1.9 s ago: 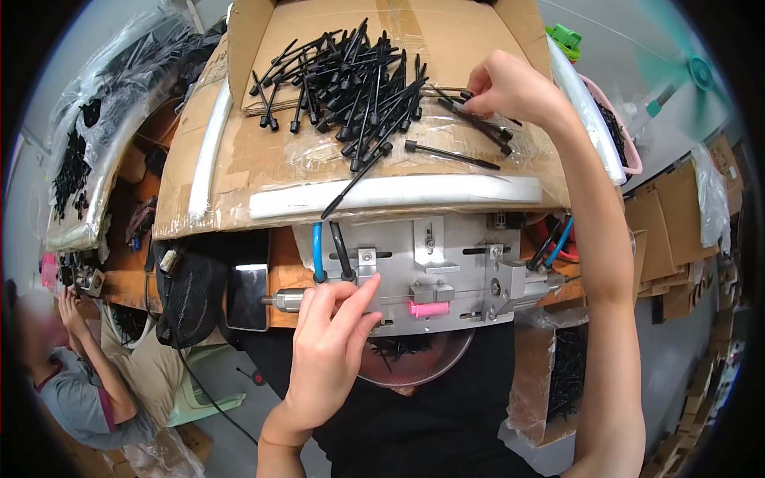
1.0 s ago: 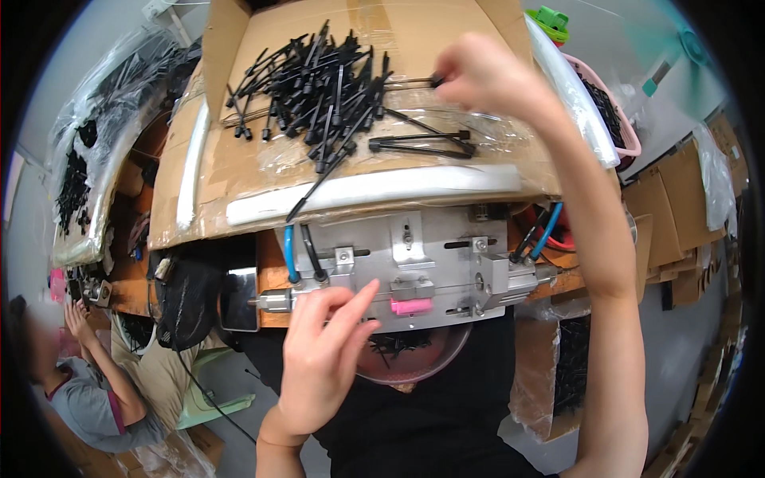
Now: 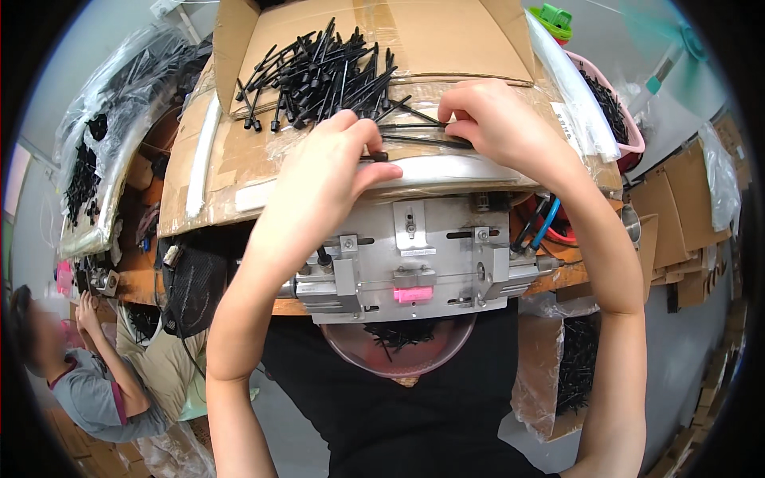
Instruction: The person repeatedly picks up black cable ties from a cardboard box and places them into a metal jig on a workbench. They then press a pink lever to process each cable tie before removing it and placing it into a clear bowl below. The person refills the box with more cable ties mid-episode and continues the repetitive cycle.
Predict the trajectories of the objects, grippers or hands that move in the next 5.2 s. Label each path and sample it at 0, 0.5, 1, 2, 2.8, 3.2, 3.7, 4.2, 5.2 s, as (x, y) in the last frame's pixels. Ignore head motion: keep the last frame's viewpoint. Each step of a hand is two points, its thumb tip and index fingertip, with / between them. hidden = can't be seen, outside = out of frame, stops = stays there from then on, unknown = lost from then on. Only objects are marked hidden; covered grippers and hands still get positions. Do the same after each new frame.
black cable tie: (375, 157) (338, 210) (414, 277) hidden hidden hidden hidden hidden hidden
black cable tie: (418, 140) (418, 140) (418, 140) (418, 140) (418, 140) (418, 140) (418, 140) (471, 111) (416, 289)
black cable tie: (421, 115) (421, 115) (421, 115) (421, 115) (557, 96) (455, 286) (415, 292) (416, 301) hidden
black cable tie: (416, 125) (499, 49) (595, 160) (415, 290) hidden hidden hidden hidden hidden
black cable tie: hidden (376, 128) (376, 128) (371, 131) (414, 278) (413, 293) hidden hidden hidden
black cable tie: hidden hidden hidden hidden (383, 98) (383, 98) (386, 115) (398, 283) hidden
left hand: (383, 162)/(371, 150) (342, 273)/(342, 234) (406, 333)/(417, 290) (351, 163)/(351, 150) (418, 333)/(420, 289) (395, 275)/(414, 219) (386, 129)/(388, 109) (395, 348)/(403, 301) (329, 137)/(333, 123)
right hand: (455, 124)/(454, 114) (536, 80)/(528, 60) (629, 196)/(612, 163) (415, 339)/(414, 293) (577, 106)/(555, 93) (446, 331)/(453, 293) (424, 338)/(416, 295) (486, 115)/(482, 115) (424, 332)/(417, 297)

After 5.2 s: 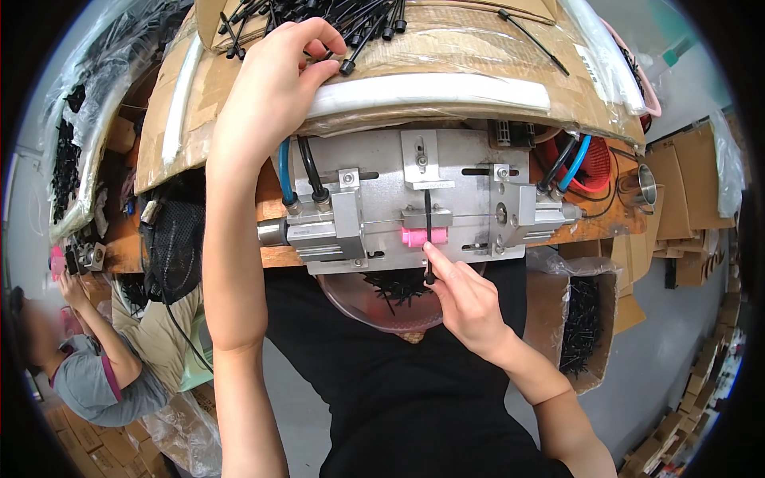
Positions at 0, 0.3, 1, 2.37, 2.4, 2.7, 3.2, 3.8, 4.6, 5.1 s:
black cable tie: (329, 54) (322, 64) (426, 220) hidden hidden hidden hidden hidden hidden hidden
black cable tie: (365, 43) (365, 43) (365, 43) (399, 44) (405, 45) (336, 92) (288, 81) (425, 221) hidden hidden
black cable tie: hidden hidden hidden hidden hidden hidden (427, 62) (605, 12) (428, 234) hidden
black cable tie: hidden hidden hidden hidden hidden hidden (319, 67) (319, 67) (323, 64) (423, 224)
left hand: (329, 59)/(334, 44) (314, 79)/(321, 63) (421, 289)/(430, 241) (363, 76)/(369, 66) (375, 64)/(378, 60) (290, 154)/(310, 127) (275, 145)/(278, 101) (432, 288)/(431, 239) (278, 93)/(283, 85) (412, 293)/(425, 242)
right hand: (435, 282)/(430, 240) (441, 285)/(429, 242) outside (435, 31)/(421, 18) outside (373, 42)/(348, 29) (445, 59)/(429, 53) (656, 52)/(622, 23) (426, 287)/(428, 247) (488, 39)/(491, 17)

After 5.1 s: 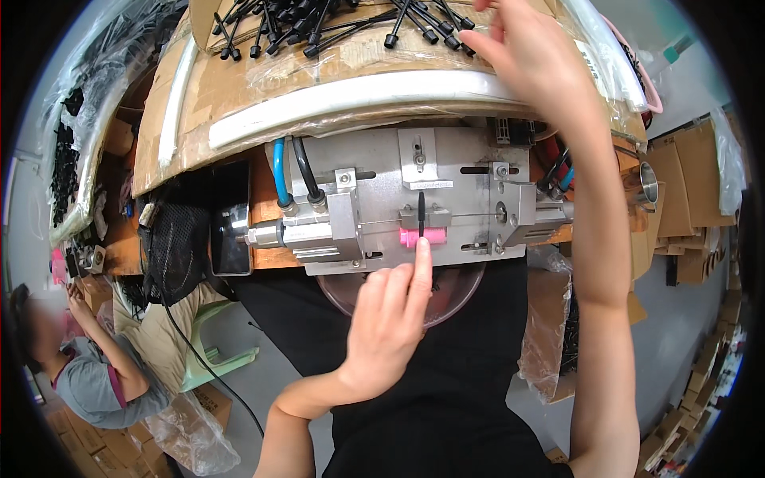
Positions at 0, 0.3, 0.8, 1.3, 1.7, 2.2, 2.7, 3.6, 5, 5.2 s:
black cable tie: (454, 22) (540, 38) (441, 237) (432, 225) hidden hidden hidden hidden hidden hidden
black cable tie: (400, 20) (400, 20) (397, 37) (346, 90) (428, 221) (428, 246) hidden hidden hidden hidden
black cable tie: hidden hidden hidden hidden hidden (410, 14) (405, 31) (303, 58) hidden hidden
black cable tie: hidden hidden hidden hidden hidden hidden hidden outside (427, 231) (417, 253)
left hand: (411, 293)/(423, 241) (417, 280)/(431, 230) (406, 56)/(403, 43) (348, 196)/(365, 107) (417, 286)/(430, 233) (450, 130)/(465, 92) (416, 35)/(413, 24) (285, 147)/(292, 118) (349, 261)/(340, 189) (260, 72)/(267, 51)
right hand: (485, 36)/(488, 13) (535, 34)/(528, 17) (436, 284)/(441, 243) (435, 285)/(430, 231) (471, 2)/outside (627, 433)/(581, 411) unknown

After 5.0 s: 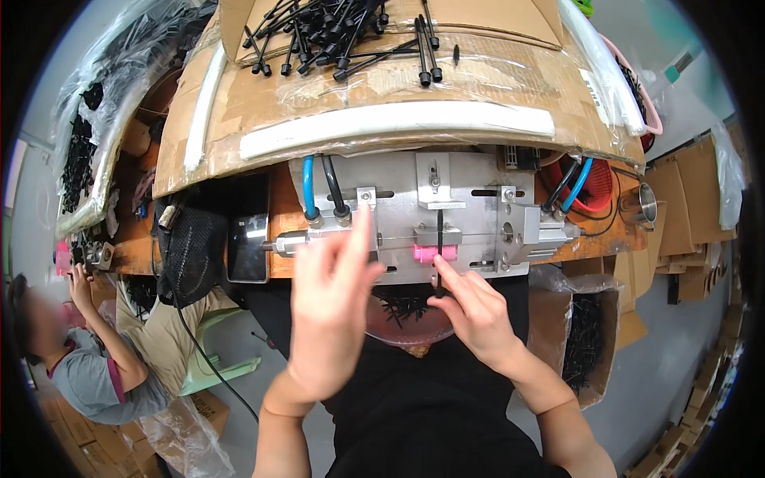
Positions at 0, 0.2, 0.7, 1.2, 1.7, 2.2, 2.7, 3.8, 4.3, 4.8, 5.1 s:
black cable tie: (440, 247) (434, 266) hidden hidden hidden hidden hidden hidden hidden hidden hidden
black cable tie: (377, 60) (377, 60) (361, 63) (418, 231) (438, 235) hidden hidden hidden hidden hidden hidden
black cable tie: hidden hidden hidden (519, 44) (634, 150) (437, 248) (445, 251) hidden hidden hidden hidden
black cable tie: hidden hidden (396, 70) (396, 70) (396, 70) (406, 54) (405, 62) (445, 252) hidden hidden hidden
black cable tie: hidden hidden (463, 64) (463, 64) (463, 64) (463, 64) (466, 58) (468, 253) (446, 250) hidden hidden
black cable tie: hidden hidden (408, 71) (408, 71) (408, 71) (408, 71) (408, 71) (408, 71) (410, 137) (439, 236) (440, 270)
black cable tie: hidden hidden hidden (485, 56) (485, 56) (485, 56) (485, 56) (485, 56) (485, 56) (572, 67) (487, 263)
left hand: (367, 273)/(365, 205) (290, 88)/(298, 68) (323, 80)/(333, 61) (414, 307)/(422, 246) (434, 297)/(442, 247) (386, 89)/(389, 81) (372, 112)/(382, 96) (384, 154)/(397, 123) (384, 233)/(400, 168) (442, 293)/(442, 246) (324, 88)/(333, 70)
right hand: (433, 301)/(436, 253) (463, 221)/(463, 185) (459, 65)/(456, 43) (510, 37)/(496, 33) (614, 209)/(626, 188) (431, 298)/(438, 250) (482, 71)/(489, 53) (454, 300)/(469, 256) (474, 206)/(494, 168) (568, 92)/(565, 82) (466, 297)/(473, 270)

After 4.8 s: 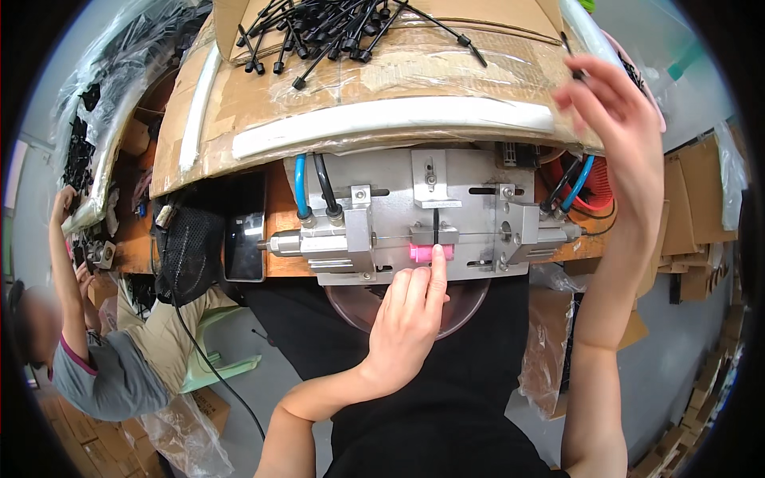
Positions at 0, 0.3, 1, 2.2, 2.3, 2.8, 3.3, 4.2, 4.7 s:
black cable tie: (436, 235) (436, 270) hidden hidden hidden hidden hidden hidden hidden
black cable tie: (573, 62) (485, 264) (438, 276) hidden hidden hidden hidden hidden hidden
black cable tie: (317, 61) (328, 65) (397, 222) hidden hidden hidden hidden hidden hidden
black cable tie: hidden hidden hidden (378, 70) (378, 70) (388, 69) (390, 70) (435, 237) (435, 281)
black cable tie: hidden hidden hidden (524, 201) (524, 201) (545, 202) (569, 203) (617, 199) (445, 253)
left hand: (440, 293)/(439, 246) (318, 86)/(326, 68) (407, 296)/(403, 233) (403, 307)/(404, 246) (394, 305)/(396, 246) (376, 81)/(376, 61) (353, 92)/(350, 77) (436, 295)/(443, 250) (411, 315)/(409, 260)
right hand: (569, 88)/(566, 78) (464, 298)/(471, 271) (472, 58)/(476, 34) (445, 307)/(455, 260) (484, 287)/(507, 246) (498, 201)/(497, 195) (612, 211)/(613, 198) (615, 272)/(619, 239) (446, 300)/(447, 261)

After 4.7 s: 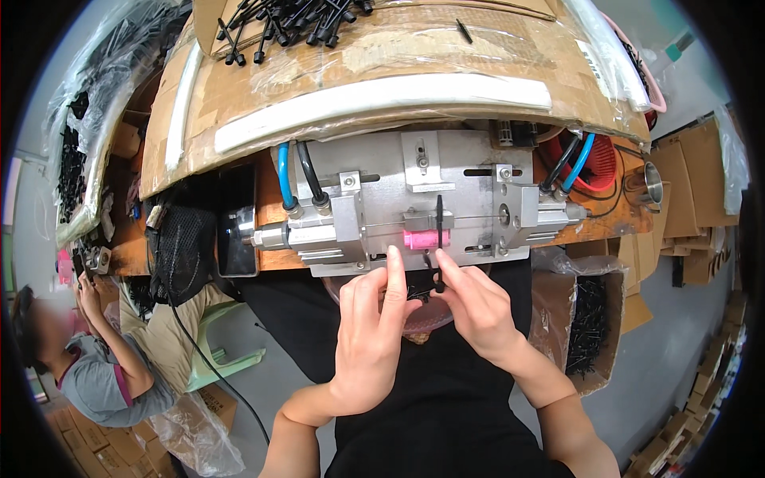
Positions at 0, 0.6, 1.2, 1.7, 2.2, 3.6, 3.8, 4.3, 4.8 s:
black cable tie: hidden hidden hidden hidden (255, 32) (431, 235) hidden hidden hidden
black cable tie: hidden hidden hidden hidden hidden (469, 266) (428, 236) (430, 242) hidden
black cable tie: hidden hidden hidden (366, 49) (366, 49) (366, 49) (363, 49) (335, 63) (426, 223)
left hand: (406, 305)/(400, 248) (292, 204)/(291, 158) (354, 29)/(336, 13) (303, 20)/(307, 13) (220, 72)/(232, 55) (393, 228)/(407, 178) (326, 89)/(333, 82) (319, 123)/(328, 98) (421, 288)/(432, 239)
right hand: (443, 288)/(441, 248) (453, 164)/(431, 110) (450, 38)/(437, 26) (448, 17)/(450, 7) outside (477, 286)/(487, 245) (432, 285)/(430, 242) (519, 13)/outside (504, 22)/(507, 11)

